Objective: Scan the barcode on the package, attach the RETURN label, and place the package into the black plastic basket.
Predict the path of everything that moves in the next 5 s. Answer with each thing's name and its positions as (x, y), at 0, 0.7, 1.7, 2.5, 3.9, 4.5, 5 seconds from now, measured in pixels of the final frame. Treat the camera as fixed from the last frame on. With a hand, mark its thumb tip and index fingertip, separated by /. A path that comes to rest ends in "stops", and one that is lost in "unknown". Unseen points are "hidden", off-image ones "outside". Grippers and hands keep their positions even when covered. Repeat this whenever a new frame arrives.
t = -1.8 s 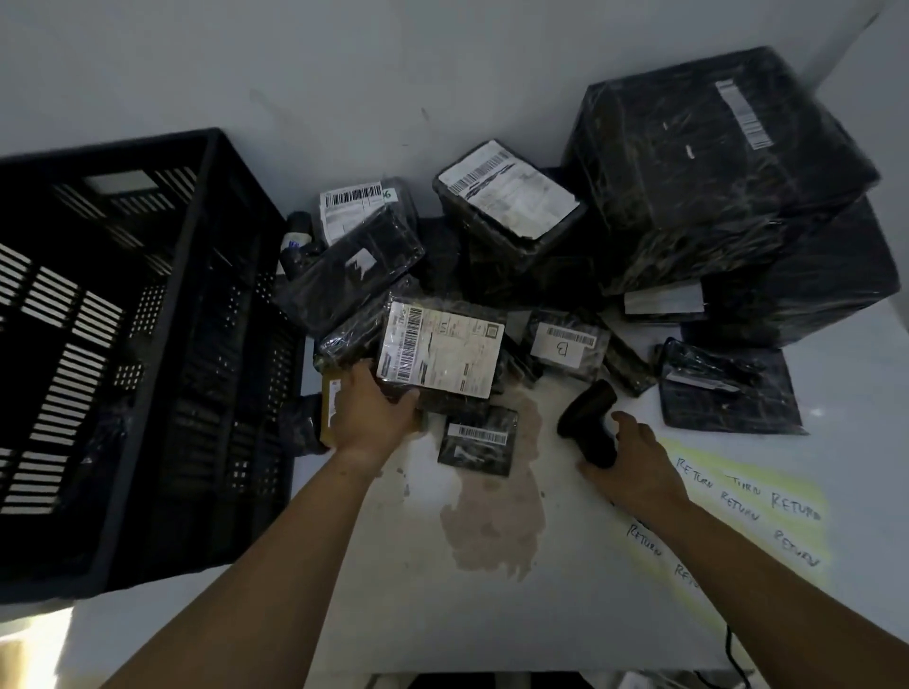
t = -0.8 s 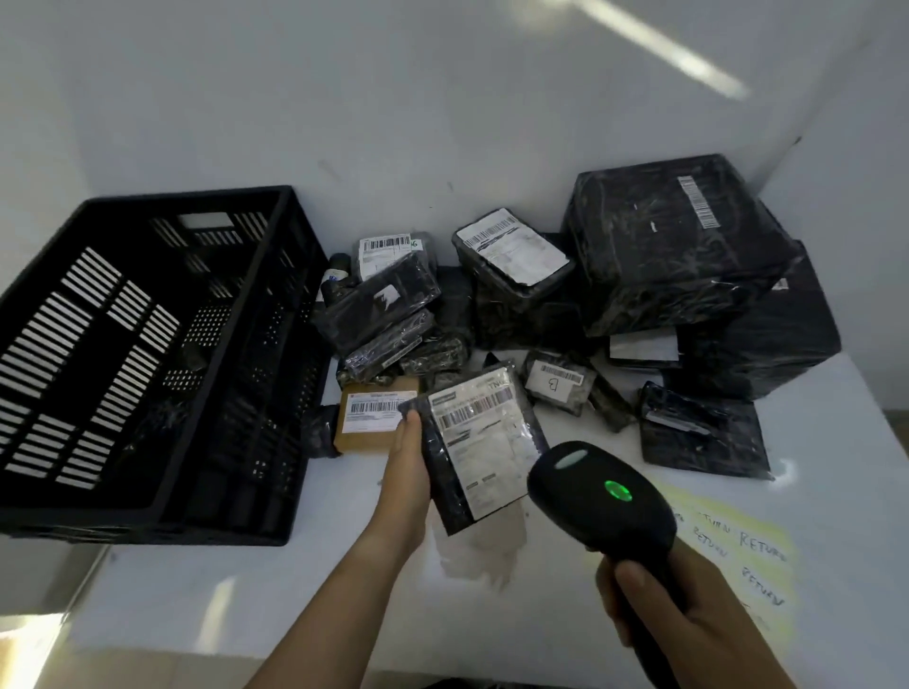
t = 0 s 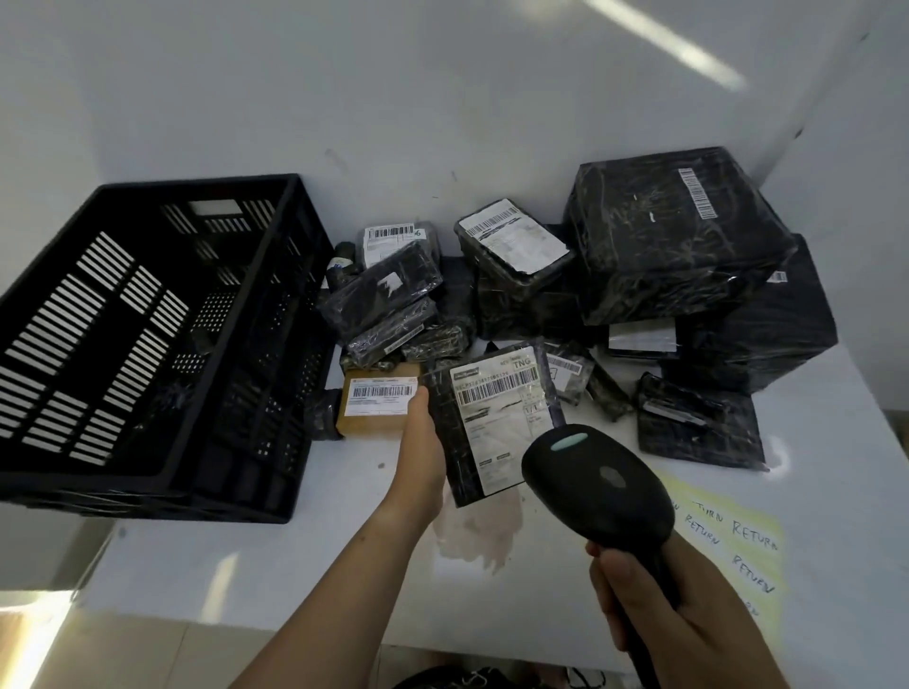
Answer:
flat black package with large white shipping label: (494, 420) (483, 478) (489, 518) stops
black handheld barcode scanner: (611, 519) (581, 478) (570, 474) stops
left hand: (432, 384)/(483, 382) (421, 429)/(465, 436) (562, 554)/(575, 515) (634, 578)/(639, 530) (615, 538)/(634, 489) (604, 535)/(632, 464) (598, 534)/(624, 464)
right hand: (623, 568)/(586, 551) (567, 514)/(582, 483) (658, 532)/(661, 500) (641, 514)/(640, 473) (649, 495)/(641, 470) (650, 480)/(644, 479) (652, 486)/(643, 475)

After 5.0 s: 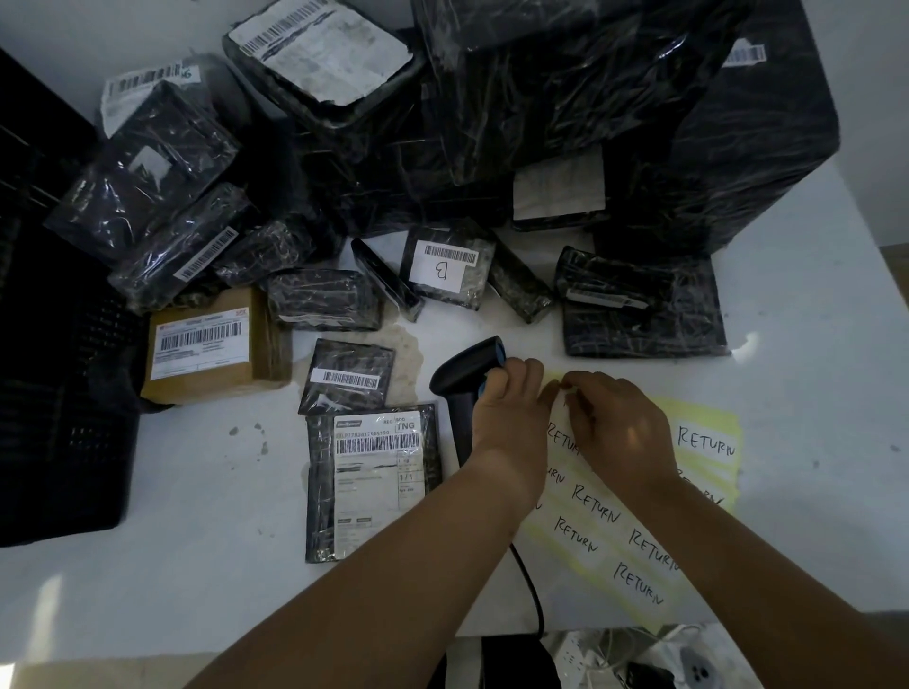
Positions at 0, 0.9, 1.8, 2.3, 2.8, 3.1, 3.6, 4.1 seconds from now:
white RETURN label with torn end: hidden hidden (649, 410) (454, 574) (340, 547) (326, 555) (353, 498) (355, 495)
left hand: (516, 467)/(545, 375) (521, 455)/(553, 369) (534, 445)/(535, 378) (456, 548)/(453, 540) (343, 528)/(328, 506) (348, 524)/(343, 531) (348, 485)/(346, 491) (350, 484)/(335, 498)
right hand: (581, 397)/(570, 385) (576, 393)/(570, 394) (710, 393)/(688, 385) (461, 518)/(466, 535) (371, 540)/(362, 524) (357, 547)/(330, 493) (386, 494)/(391, 493) (395, 489)/(395, 487)

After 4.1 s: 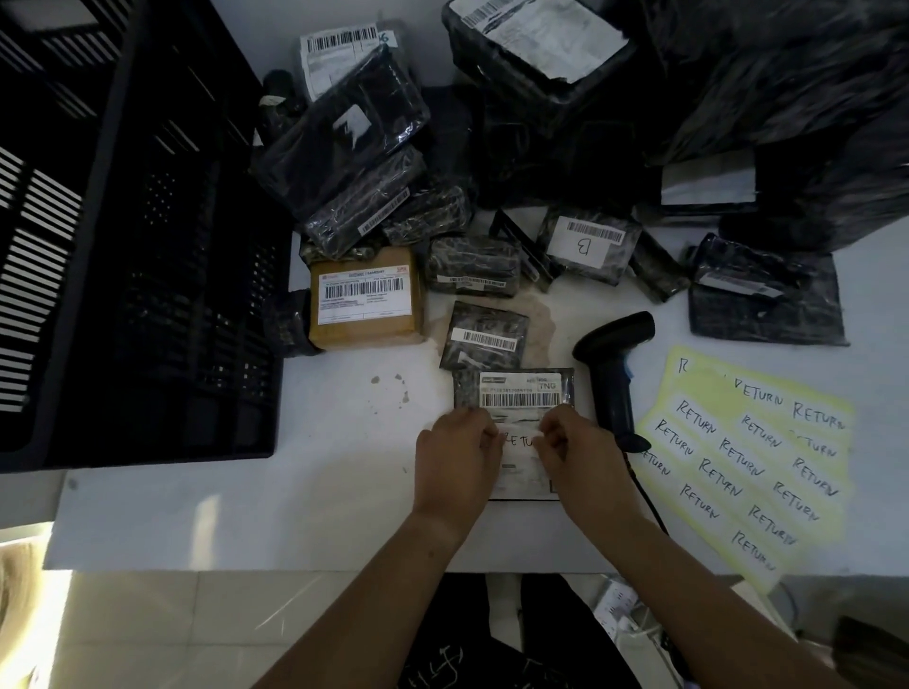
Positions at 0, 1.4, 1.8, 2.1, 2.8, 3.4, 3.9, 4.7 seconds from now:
flat black package with large white shipping label: (516, 429) (514, 434) (517, 433) (518, 418) (231, 276) (63, 184) (151, 209) (196, 206)
white RETURN label with torn end: (520, 440) (520, 443) (523, 443) (522, 421) (292, 268) (116, 189) (178, 210) (214, 206)
left hand: (498, 434)/(492, 444) (497, 426)/(460, 407) (512, 446)/(475, 404) (488, 419)/(466, 372) outside outside outside outside
right hand: (538, 442)/(543, 439) (548, 433)/(553, 441) (518, 442)/(563, 396) (539, 415)/(567, 377) (233, 258)/(218, 217) (25, 146)/(39, 135) (132, 198)/(152, 195) (165, 209)/(191, 199)

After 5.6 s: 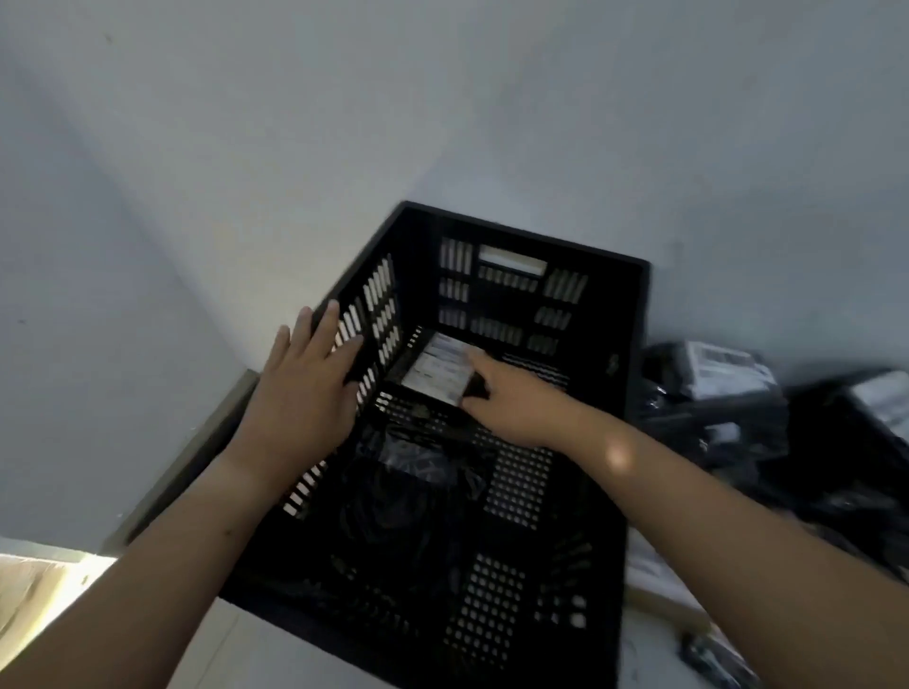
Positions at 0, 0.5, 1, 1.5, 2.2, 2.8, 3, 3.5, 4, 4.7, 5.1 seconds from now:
flat black package with large white shipping label: (438, 367) (470, 385) (470, 385) (470, 385) (470, 385) (470, 385) (470, 385) (470, 385) hidden hidden hidden
small black package with barcode strip: (758, 658) (758, 658) (768, 671) (769, 670) outside outside outside outside outside outside outside
white RETURN label with torn end: (440, 367) (469, 383) (469, 383) (469, 383) (469, 383) (469, 383) (469, 383) (469, 383) hidden hidden hidden
left hand: (340, 396)/(347, 343) (888, 637)/(891, 589) outside/(742, 662) outside/(740, 645) (896, 626)/outside outside outside outside outside outside outside
right hand: (458, 398)/(461, 345) outside outside outside unknown

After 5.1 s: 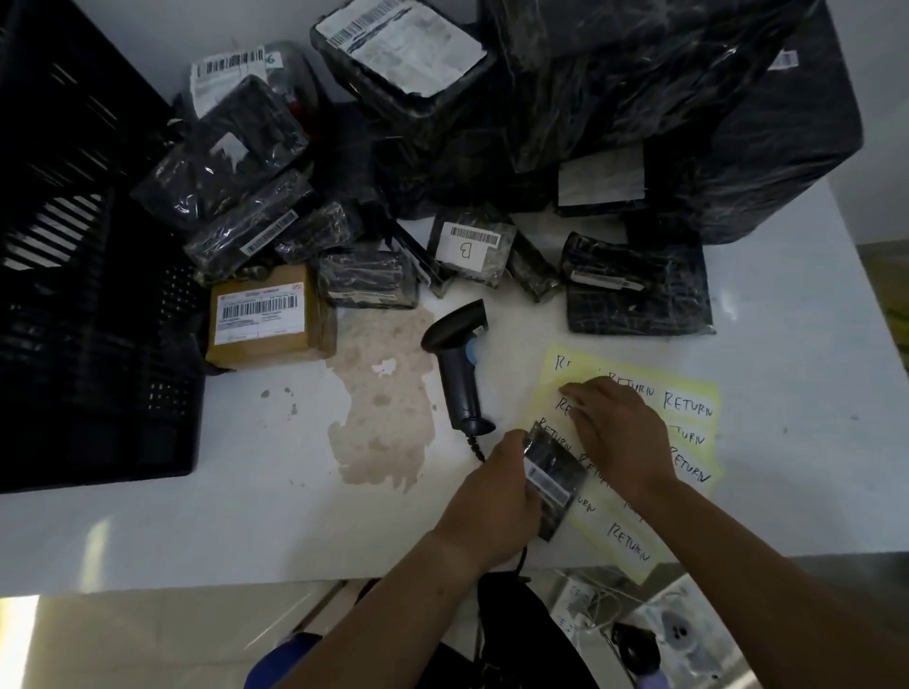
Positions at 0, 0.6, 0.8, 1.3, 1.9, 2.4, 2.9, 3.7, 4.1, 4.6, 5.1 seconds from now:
small black package with barcode strip: (550, 479) (574, 467) (570, 469) (565, 467) (563, 467) (563, 469) (560, 472) (561, 473) (560, 475) (539, 470) (539, 470)
left hand: (532, 483)/(535, 435) (559, 507)/(546, 445) (561, 501)/(544, 440) (563, 492)/(548, 434) (553, 496)/(549, 430) (553, 493)/(549, 429) (549, 498)/(549, 431) (555, 498)/(548, 438) (552, 497)/(543, 444) (521, 404)/(568, 359) (522, 381)/(575, 361)
right hand: (578, 413)/(566, 391) (578, 412)/(566, 388) (578, 412)/(567, 390) (579, 411)/(569, 394) (571, 398)/(568, 393) (571, 397)/(571, 391) (584, 408)/(577, 400) (572, 398)/(571, 396) stops

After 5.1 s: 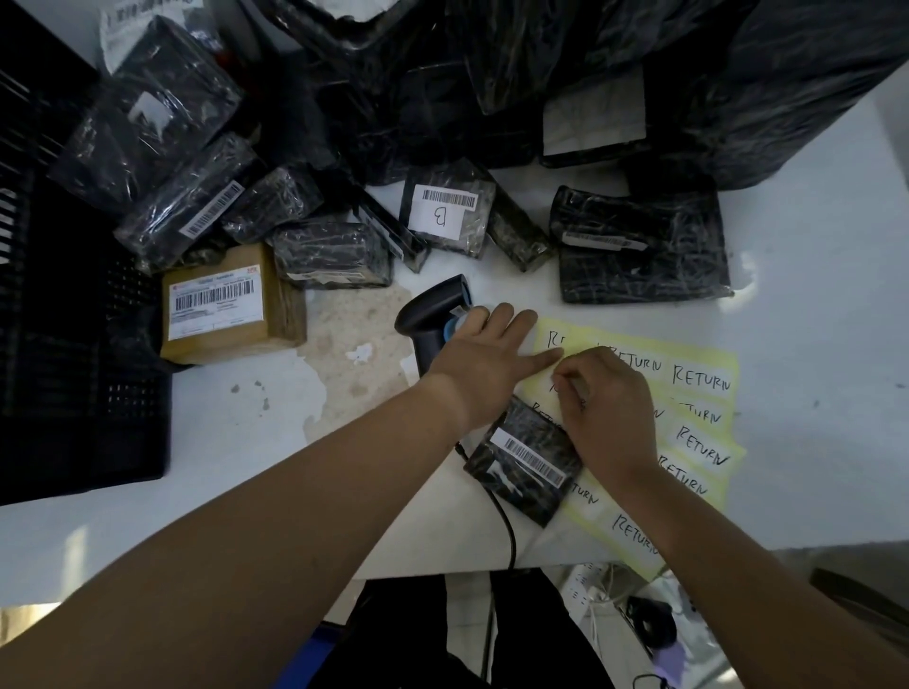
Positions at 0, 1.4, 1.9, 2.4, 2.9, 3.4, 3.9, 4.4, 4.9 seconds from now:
small black package with barcode strip: (525, 460) (525, 460) (525, 460) (535, 469) (537, 392) (420, 323) (323, 452) (283, 509) (269, 516)
white RETURN label: hidden (566, 392) (561, 381) (578, 396) (620, 401) (432, 415) (310, 318) (312, 349) (330, 349)
left hand: (507, 362)/(567, 336) (514, 379)/(564, 336) (538, 411)/(565, 337) (524, 455)/(489, 416) (528, 401)/(517, 393) (363, 363)/(411, 322) (272, 361)/(337, 305) (264, 397)/(308, 338) (251, 404)/(302, 367)
right hand: (564, 375)/(564, 377) (584, 398)/(584, 396) (570, 381)/(570, 380) (604, 391)/(600, 402) (644, 403)/(634, 417) (484, 407)/(491, 402) (410, 294)/(398, 293) (411, 315)/(399, 308) (380, 338)/(417, 284)

